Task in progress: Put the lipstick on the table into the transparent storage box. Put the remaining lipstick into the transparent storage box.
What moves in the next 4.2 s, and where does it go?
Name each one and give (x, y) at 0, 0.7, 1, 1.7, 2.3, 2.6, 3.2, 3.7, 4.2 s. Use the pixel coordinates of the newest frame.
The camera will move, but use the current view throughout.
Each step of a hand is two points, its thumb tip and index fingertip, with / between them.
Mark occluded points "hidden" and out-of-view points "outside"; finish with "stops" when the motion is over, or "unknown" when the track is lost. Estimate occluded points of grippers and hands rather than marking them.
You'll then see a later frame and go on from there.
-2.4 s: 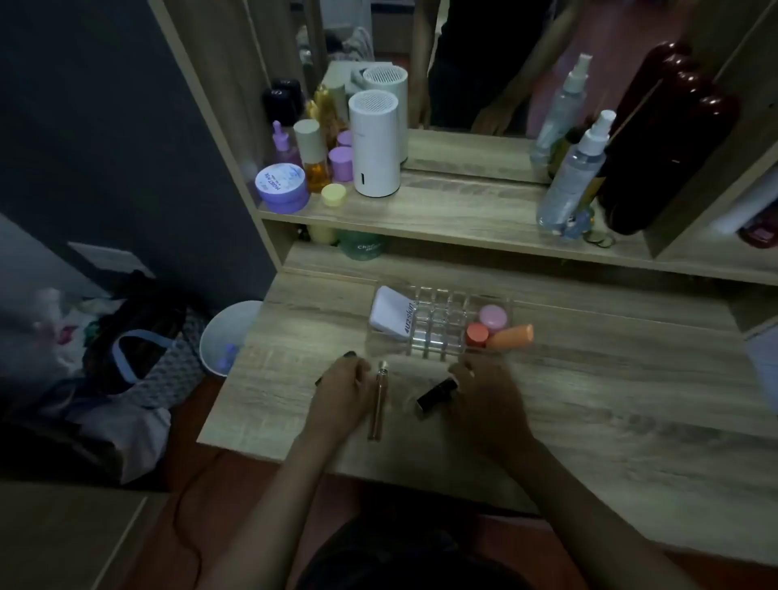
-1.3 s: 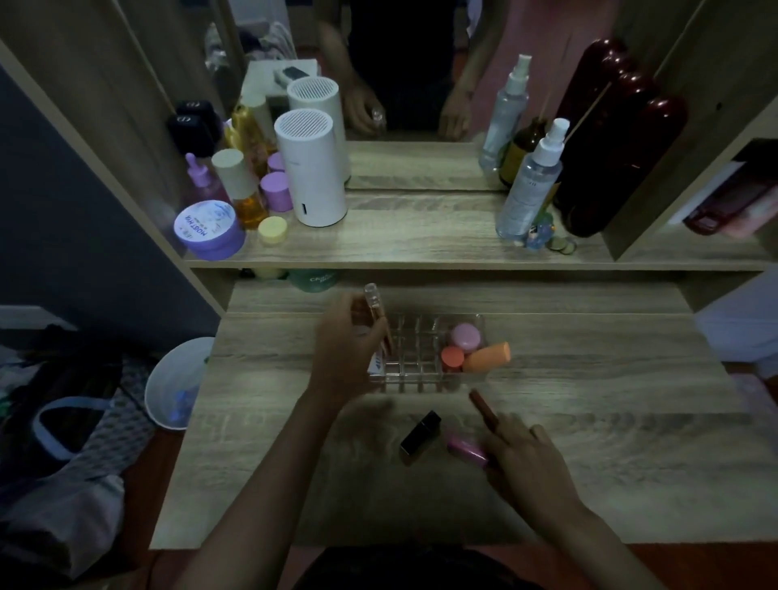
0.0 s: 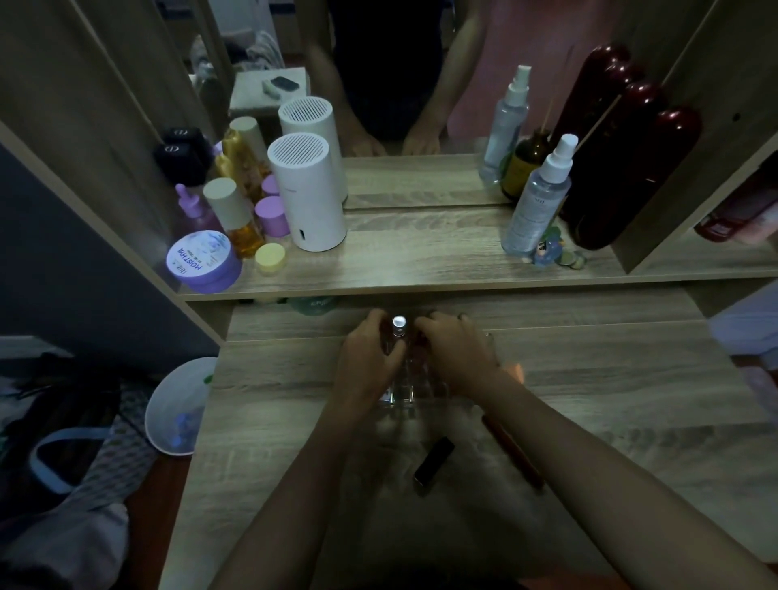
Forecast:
slim reddish-brown lipstick: (513, 451) (513, 451) (502, 442) (450, 345) (450, 340) (449, 344) (447, 350) (447, 350) hidden
square black lipstick with silver end: (433, 464) (433, 464) (433, 464) (433, 464) (433, 464) (433, 464) hidden hidden (422, 363)
rounded black lipstick: hidden hidden hidden (321, 450) (331, 457) (356, 424) (394, 347) (395, 359) (396, 364)
left hand: (403, 335)/(394, 324) (405, 336)/(405, 319) (407, 333)/(407, 310) (330, 443)/(315, 421) (336, 458)/(333, 437) (362, 429)/(360, 402) (401, 358)/(400, 340) (397, 371)/(400, 350) (394, 377)/(400, 360)
right hand: (414, 342)/(415, 333) (493, 383)/(506, 392) (504, 461)/(492, 403) (465, 350)/(458, 341) (441, 346)/(448, 330) (446, 352)/(451, 328) (424, 491)/(408, 465) (422, 445)/(417, 439) (428, 367)/(421, 354)

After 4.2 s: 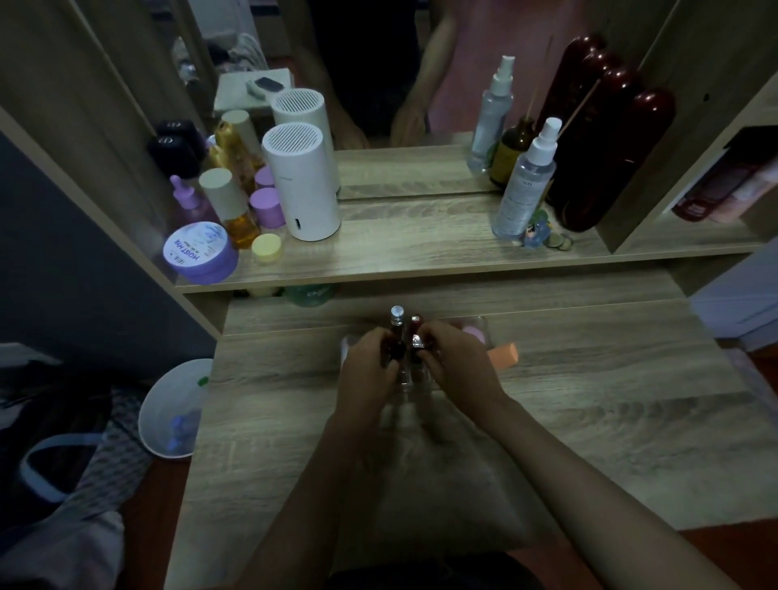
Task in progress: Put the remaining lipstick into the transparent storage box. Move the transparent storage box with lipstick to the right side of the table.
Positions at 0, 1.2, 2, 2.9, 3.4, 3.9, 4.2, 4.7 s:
left hand: (392, 362)/(398, 345) (422, 326)/(422, 304) (423, 323)/(421, 295) (398, 355)/(396, 341) (402, 352)/(396, 337) (366, 323)/(359, 309) (325, 341)/(336, 343) (307, 352)/(336, 353)
right hand: (425, 350)/(418, 338) (444, 333)/(450, 311) (434, 317)/(435, 305) (423, 349)/(420, 339) (422, 348)/(421, 333) (459, 303)/(463, 304) (514, 314)/(505, 307) (552, 329)/(491, 344)

